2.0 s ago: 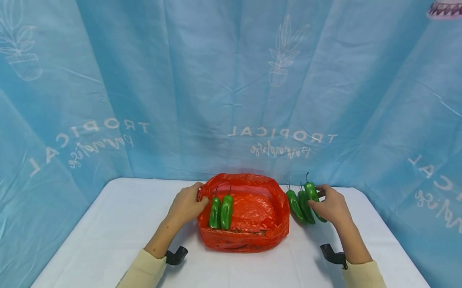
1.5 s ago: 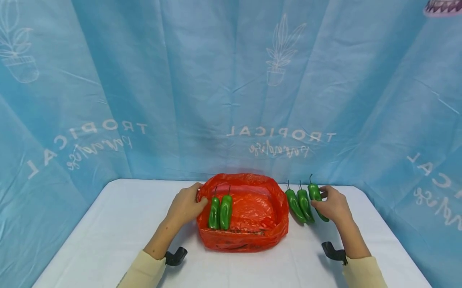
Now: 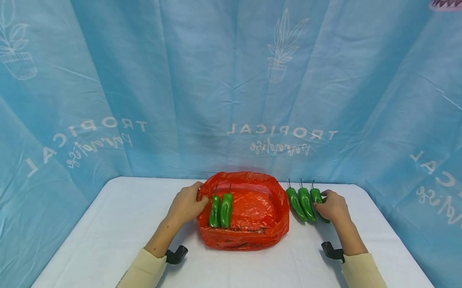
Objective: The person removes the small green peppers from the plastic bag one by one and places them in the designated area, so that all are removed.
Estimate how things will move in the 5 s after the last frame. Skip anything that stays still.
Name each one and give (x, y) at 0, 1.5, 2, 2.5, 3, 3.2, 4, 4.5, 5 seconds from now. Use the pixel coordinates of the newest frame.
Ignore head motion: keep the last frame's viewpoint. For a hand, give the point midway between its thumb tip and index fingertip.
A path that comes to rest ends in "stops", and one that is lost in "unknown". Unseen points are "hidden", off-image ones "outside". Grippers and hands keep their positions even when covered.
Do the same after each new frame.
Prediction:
right hand: (314, 199) (308, 191) (302, 189) (291, 188) (276, 192) (267, 192) (235, 199) (224, 201) (221, 205)

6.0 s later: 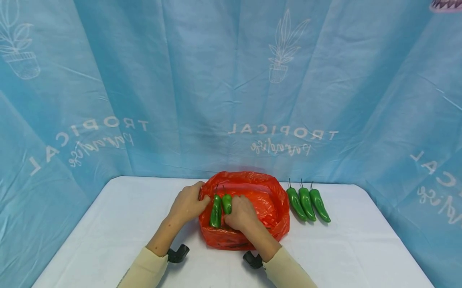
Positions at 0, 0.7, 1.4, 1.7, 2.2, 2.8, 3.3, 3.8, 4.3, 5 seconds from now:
small green pepper: (227, 210) (231, 210) (241, 203) (243, 202) (246, 197) (254, 192) (263, 190) (280, 188) (296, 190) (315, 189)
right hand: (224, 215) (226, 214) (234, 205) (236, 202) (239, 198) (246, 192) (257, 190) (275, 188) (290, 190) (310, 188)

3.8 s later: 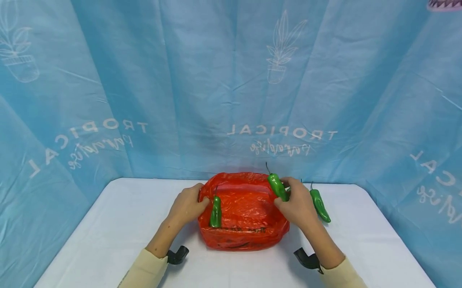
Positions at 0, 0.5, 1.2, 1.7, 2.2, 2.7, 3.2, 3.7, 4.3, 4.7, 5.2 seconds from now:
small green pepper: (279, 189) (295, 190) (314, 189) (322, 193) (328, 198) (329, 201) (329, 205) stops
right hand: (274, 189) (290, 190) (310, 188) (317, 191) (323, 196) (325, 199) (326, 202) (326, 203) (324, 197) (319, 193) (308, 189)

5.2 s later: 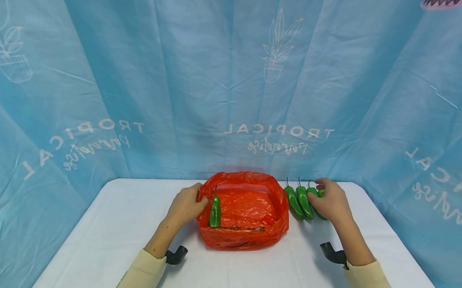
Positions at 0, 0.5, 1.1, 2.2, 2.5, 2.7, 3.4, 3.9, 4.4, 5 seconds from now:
small green pepper: (215, 211) (215, 211) (215, 211) (215, 211) (215, 211) (214, 211) (215, 210) (217, 210) (220, 211) (226, 210)
right hand: (306, 188) (292, 190) (268, 194) (222, 202) (214, 205) (210, 208) (211, 213) (214, 216) (216, 217) (221, 215)

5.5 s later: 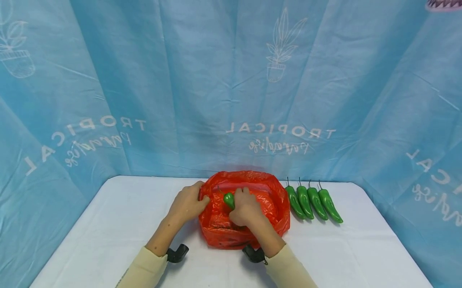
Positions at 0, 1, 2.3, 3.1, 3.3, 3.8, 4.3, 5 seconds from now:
small green pepper: (232, 203) (236, 195) (269, 191) (304, 191) (311, 192) (324, 191) (336, 196) (340, 200)
right hand: (229, 206) (230, 195) (261, 190) (298, 189) (305, 190) (318, 190) (331, 193) (335, 199)

